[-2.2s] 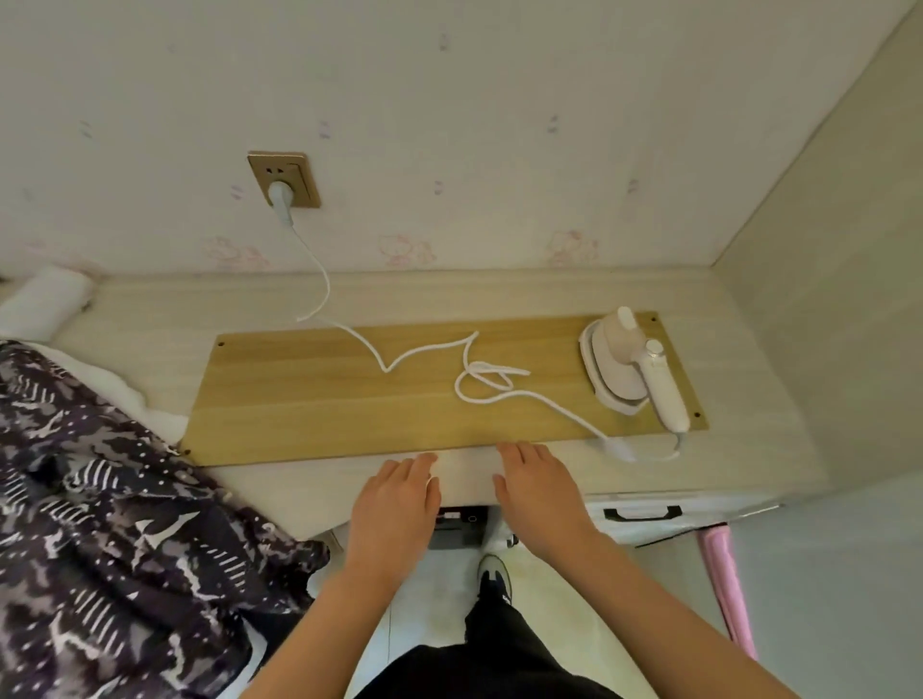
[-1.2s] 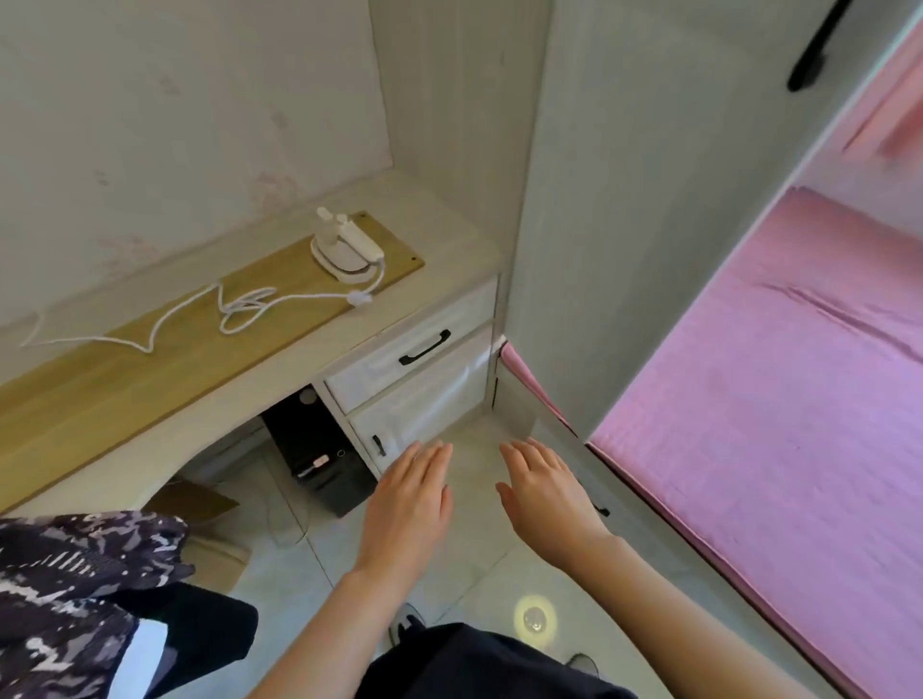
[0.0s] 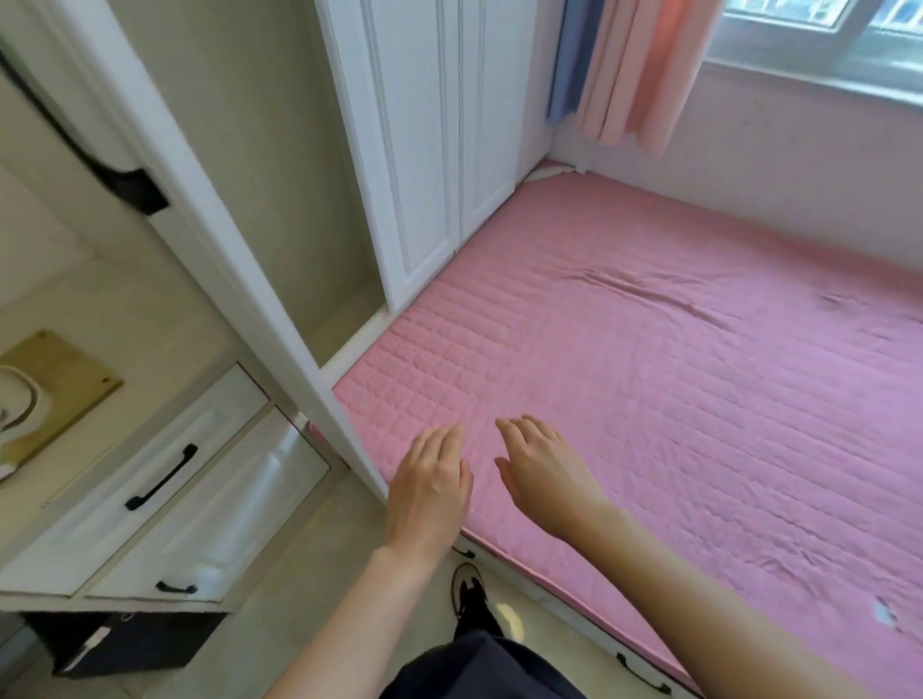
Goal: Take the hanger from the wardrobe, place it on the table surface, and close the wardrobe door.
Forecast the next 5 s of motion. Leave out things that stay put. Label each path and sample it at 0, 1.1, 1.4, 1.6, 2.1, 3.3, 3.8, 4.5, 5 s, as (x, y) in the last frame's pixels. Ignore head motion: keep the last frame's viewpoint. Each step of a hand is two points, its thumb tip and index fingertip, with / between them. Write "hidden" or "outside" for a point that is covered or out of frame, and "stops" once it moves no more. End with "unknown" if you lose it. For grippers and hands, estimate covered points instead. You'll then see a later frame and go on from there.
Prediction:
left hand: (460, 463)/(458, 429) (345, 265)/(332, 242) (272, 193)/(255, 169) (210, 130)/(190, 100) outside outside outside outside outside
right hand: (500, 462)/(506, 427) (399, 235)/(390, 221) (342, 157)/(329, 144) (290, 98)/(272, 86) outside outside outside outside outside

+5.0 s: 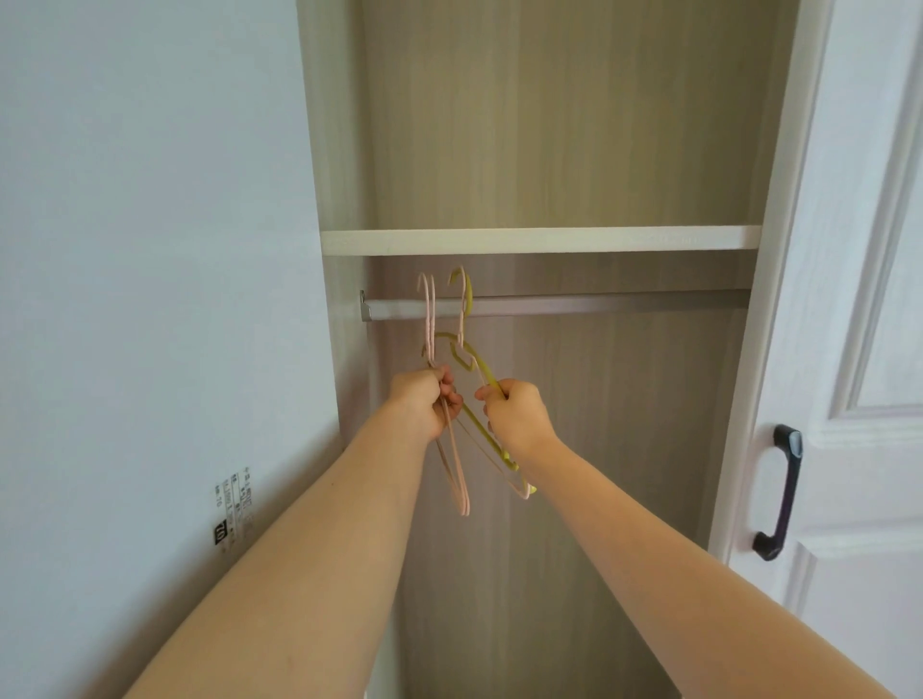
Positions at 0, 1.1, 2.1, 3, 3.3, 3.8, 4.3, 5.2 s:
bunch of pink and yellow hangers: (464, 406) outside outside hidden hidden hidden hidden outside
left hand: (444, 378)/(452, 372) outside outside unknown
right hand: (496, 396)/(477, 397) outside outside unknown

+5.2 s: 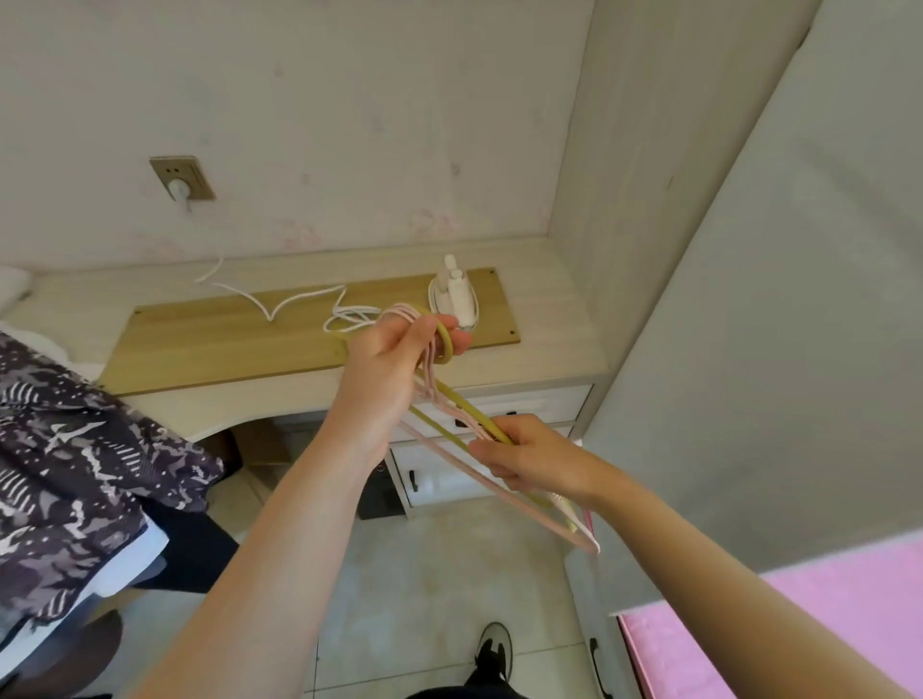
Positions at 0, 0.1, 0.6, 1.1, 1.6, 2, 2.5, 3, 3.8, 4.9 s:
bunch of pink and yellow hangers: (454, 421) (466, 388) (533, 300) (527, 240) (537, 273) (551, 285) (553, 290) (551, 290) (552, 284) (554, 297)
left hand: (428, 318)/(454, 332) (452, 289)/(479, 303) (546, 211)/(565, 223) (489, 215)/(495, 222) (488, 268)/(492, 262) (494, 294)/(500, 289) (499, 299)/(489, 290) (510, 318)/(514, 290) (509, 317)/(512, 284) (523, 371)/(541, 343)
right hand: (469, 445)/(492, 459) (480, 411)/(485, 436) (538, 329)/(536, 349) (532, 290)/(528, 302) (540, 301)/(541, 312) (559, 320)/(552, 322) (552, 324)/(552, 330) (551, 327)/(552, 327) (554, 343)/(558, 330) (590, 394)/(615, 369)

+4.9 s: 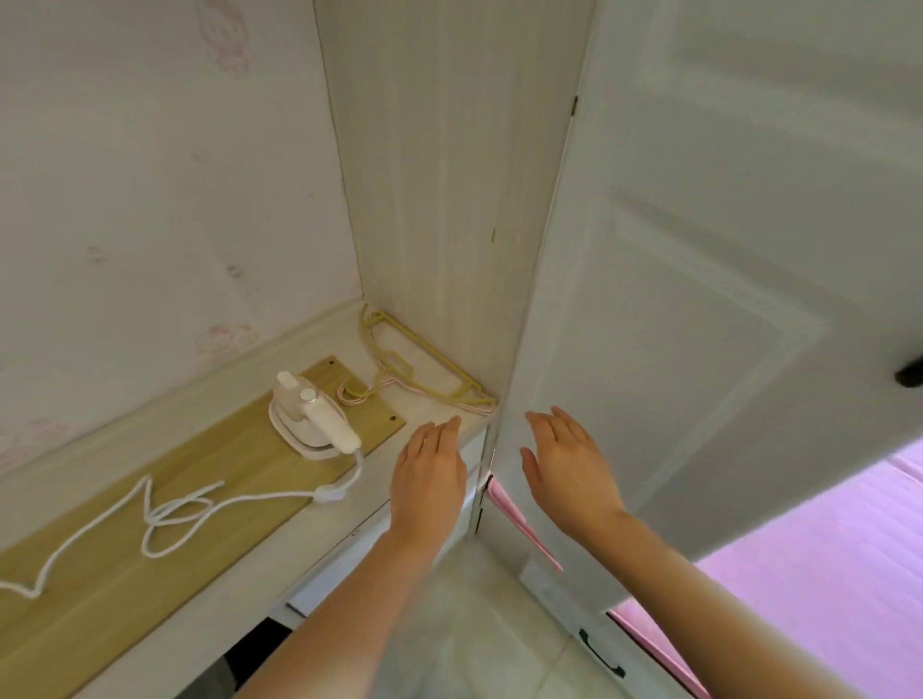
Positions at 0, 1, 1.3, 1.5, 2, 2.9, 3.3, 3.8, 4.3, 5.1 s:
white wardrobe door with black handle: (714, 274) (714, 274) (714, 274) (760, 201) (757, 194) (725, 149) (649, 151) (600, 144) (555, 141) (527, 141)
left hand: (452, 470)/(454, 431) (891, 372)/(872, 312) outside outside outside outside (834, 205)/(876, 149) (738, 161)/(792, 116) (702, 144)/(731, 98) (676, 141)/(698, 93)
right hand: (530, 460)/(538, 424) (866, 483)/(843, 444) outside outside outside outside (871, 199)/(883, 162) (787, 172)/(824, 127) (733, 143)/(771, 92) (656, 166)/(694, 94)

